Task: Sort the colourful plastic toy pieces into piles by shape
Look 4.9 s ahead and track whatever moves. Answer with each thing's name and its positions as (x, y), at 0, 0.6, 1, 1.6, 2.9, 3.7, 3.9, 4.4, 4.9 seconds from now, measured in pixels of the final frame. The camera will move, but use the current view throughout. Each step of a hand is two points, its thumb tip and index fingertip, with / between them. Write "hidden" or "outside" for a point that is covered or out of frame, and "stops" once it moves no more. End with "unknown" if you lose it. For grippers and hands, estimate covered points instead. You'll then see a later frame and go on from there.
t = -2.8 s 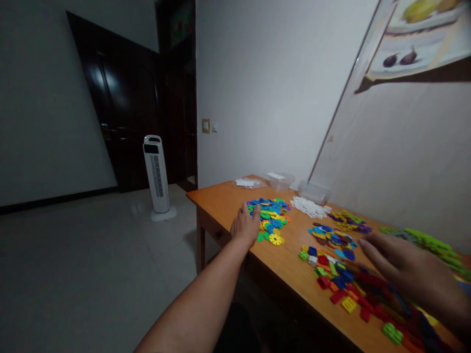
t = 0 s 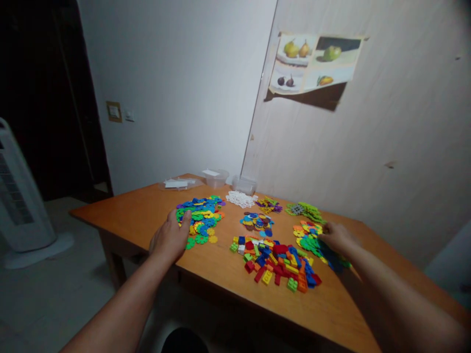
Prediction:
blue snowflake disc: (202, 239) (202, 239) (202, 239) (205, 229) hidden hidden hidden hidden hidden
green snowflake disc: hidden hidden hidden hidden (201, 237) (204, 233) (207, 229) (269, 229) (327, 229)
right hand: (320, 236)/(323, 235) (297, 227)/(296, 233) (240, 231)/(239, 233) (204, 233)/(211, 232) (312, 220)/(319, 232) (200, 236)/(208, 234) (206, 232)/(209, 236) (263, 210)/(263, 217) (324, 230)/(327, 240)

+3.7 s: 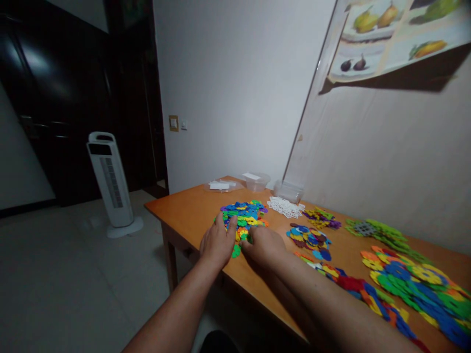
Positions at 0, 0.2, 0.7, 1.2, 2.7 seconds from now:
green snowflake disc: (247, 238) (251, 235) (327, 248) (426, 265) hidden
right hand: (244, 242)/(251, 241) (249, 238)/(252, 243) (319, 224)/(319, 232) (420, 265)/(426, 282) (244, 238)/(249, 241)

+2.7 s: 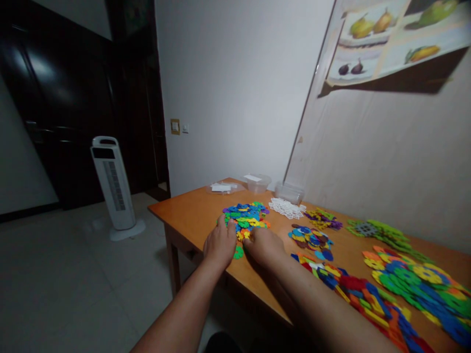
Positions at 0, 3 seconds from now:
left hand: (230, 221)/(226, 218) (227, 232)/(228, 229)
right hand: (247, 239)/(252, 242) (417, 261)/(412, 270)

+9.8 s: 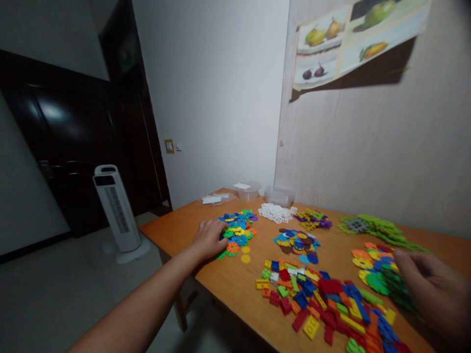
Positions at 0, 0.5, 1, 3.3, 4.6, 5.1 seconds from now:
left hand: (225, 240)/(228, 232) (230, 229)/(230, 230) (275, 231)/(274, 234) (234, 228)/(235, 228) (252, 230)/(252, 233) (225, 237)/(229, 231)

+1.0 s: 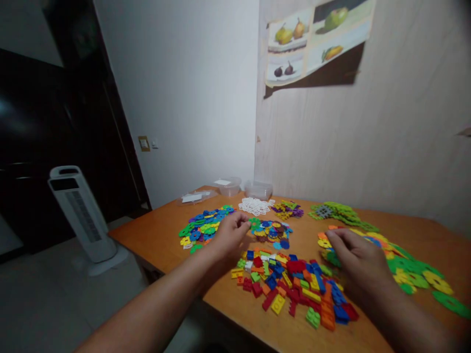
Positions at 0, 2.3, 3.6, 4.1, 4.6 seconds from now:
left hand: (250, 224)/(249, 227) (212, 224)/(214, 225) (228, 225)/(229, 228) (204, 235)/(208, 229) (208, 233)/(208, 232)
right hand: (325, 237)/(324, 246) (363, 233)/(363, 236) unknown

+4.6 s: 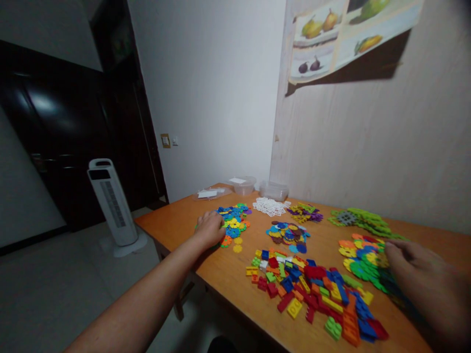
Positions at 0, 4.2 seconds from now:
left hand: (222, 228)/(222, 228) (273, 229)/(272, 234)
right hand: (388, 245)/(385, 249) (347, 244)/(340, 241)

